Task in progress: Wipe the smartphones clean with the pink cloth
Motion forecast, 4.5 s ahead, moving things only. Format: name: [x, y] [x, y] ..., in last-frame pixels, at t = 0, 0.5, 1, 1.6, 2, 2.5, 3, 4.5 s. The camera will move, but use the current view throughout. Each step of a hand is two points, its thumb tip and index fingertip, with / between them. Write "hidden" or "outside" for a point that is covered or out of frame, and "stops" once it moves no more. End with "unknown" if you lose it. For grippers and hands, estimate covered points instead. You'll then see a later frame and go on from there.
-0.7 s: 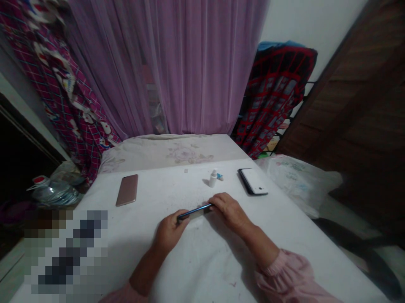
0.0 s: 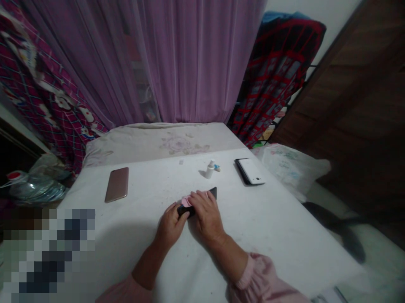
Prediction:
blue smartphone with black screen: [197, 202] [195, 205] [196, 201] [201, 208] [197, 209] [201, 208] [199, 209] [203, 208]
small pink cloth: [187, 202] [202, 194] [214, 187] [226, 189] [206, 197] [184, 205] [214, 195] [221, 209]
left hand: [186, 212]/[189, 205] [186, 211]/[188, 207] [184, 208]/[184, 205] [190, 218]/[183, 198] [186, 222]/[181, 202] [181, 221]/[182, 203] [185, 223]/[182, 204] [194, 219]/[191, 199]
right hand: [195, 210]/[186, 199] [212, 199]/[202, 190] [218, 196]/[213, 190] [232, 194]/[228, 186] [209, 205]/[205, 195] [181, 217]/[179, 203] [214, 203]/[212, 192] [222, 226]/[218, 208]

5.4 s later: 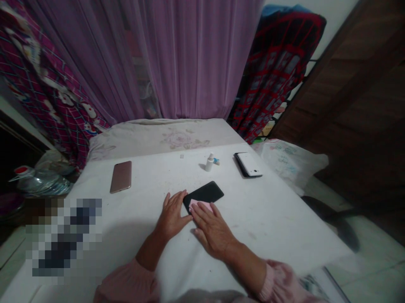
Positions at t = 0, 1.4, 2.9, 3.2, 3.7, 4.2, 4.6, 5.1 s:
blue smartphone with black screen: [203, 197] [203, 197] [192, 193] [189, 194] [193, 193] [191, 195] [193, 196] [194, 194]
small pink cloth: [200, 206] [200, 198] [210, 176] [202, 180] [193, 192] [197, 180] [208, 191] [185, 198]
left hand: [189, 213]/[187, 193] [191, 214]/[187, 190] [181, 197]/[181, 205] [181, 201]/[176, 193] [182, 207]/[179, 193] [183, 208]/[178, 193] [183, 213]/[179, 193] [180, 213]/[179, 194]
right hand: [196, 230]/[189, 210] [198, 216]/[191, 201] [213, 185]/[210, 171] [203, 194]/[198, 180] [187, 212]/[184, 194] [197, 191]/[194, 179] [209, 209]/[206, 193] [182, 219]/[175, 205]

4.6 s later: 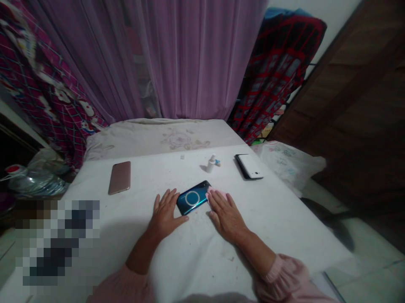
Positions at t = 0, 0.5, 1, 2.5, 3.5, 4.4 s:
small pink cloth: [210, 193] [186, 200] [206, 189] [236, 202] hidden hidden
left hand: [184, 215]/[180, 194] [181, 215]/[180, 195] [181, 215]/[181, 196] [183, 206]/[179, 195] [184, 214]/[176, 192] [180, 213]/[175, 195]
right hand: [211, 211]/[207, 195] [184, 222]/[176, 207] [205, 203]/[201, 189] [203, 197]/[200, 188] [218, 191]/[217, 181] [208, 190]/[201, 188]

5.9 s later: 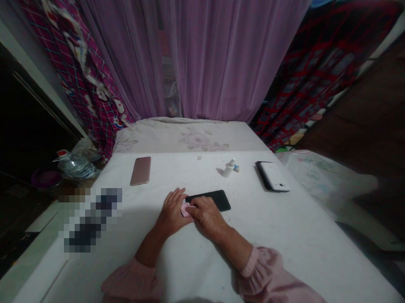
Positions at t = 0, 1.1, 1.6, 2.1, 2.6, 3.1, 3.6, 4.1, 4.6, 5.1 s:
blue smartphone with black screen: [207, 203] [204, 206] [210, 206] [211, 206] [213, 205] [217, 207] [217, 207] [215, 206] [219, 205] [219, 203]
small pink cloth: [186, 208] [206, 199] [202, 202] [232, 200] [233, 208] [215, 186] [220, 196] [211, 190] [243, 203] [246, 200]
left hand: [192, 217]/[189, 199] [191, 218]/[193, 193] [192, 215]/[193, 194] [198, 222]/[191, 199] [207, 216]/[205, 198] [214, 227]/[218, 215] [213, 214]/[217, 210] [213, 215]/[219, 211] [214, 214]/[220, 210] [207, 212]/[206, 192]
right hand: [189, 213]/[186, 212] [211, 196]/[204, 198] [204, 199]/[199, 197] [237, 200]/[231, 195] [236, 210]/[230, 204] [217, 185]/[211, 185] [220, 196]/[216, 195] [210, 191]/[208, 192] [242, 205]/[236, 202] [250, 200]/[244, 196]

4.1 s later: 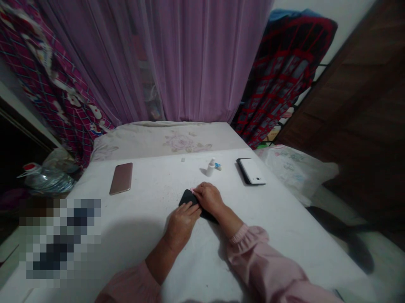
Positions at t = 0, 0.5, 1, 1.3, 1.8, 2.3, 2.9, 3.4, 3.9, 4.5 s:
small pink cloth: [193, 191] [224, 200] [225, 196] [214, 194] [212, 193] [191, 199] [189, 200] [209, 193] [220, 197] [209, 200]
left hand: [197, 215]/[203, 210] [198, 214]/[205, 209] [192, 213]/[190, 193] [188, 215]/[184, 197] [190, 220]/[185, 201] stops
right hand: [194, 191]/[192, 193] [224, 202]/[220, 199] [231, 196]/[226, 193] [219, 193]/[215, 187] [217, 194]/[214, 192] [195, 202]/[192, 198] [192, 203]/[189, 199] [212, 195]/[209, 194] [224, 198]/[221, 196] [213, 201]/[209, 199]

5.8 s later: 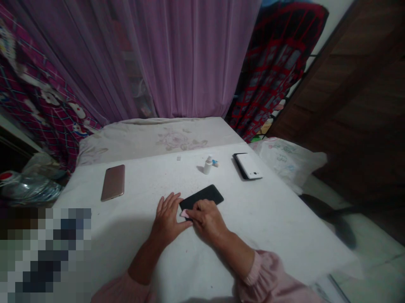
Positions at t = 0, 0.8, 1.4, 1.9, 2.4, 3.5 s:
small pink cloth: [185, 214] [202, 189] [199, 196] [187, 196] [210, 186] [211, 194]
right hand: [188, 214]/[183, 213] [204, 188]/[202, 189] [202, 198]/[199, 197] [189, 197]/[187, 198] [211, 185]/[209, 187] [214, 196]/[209, 194]

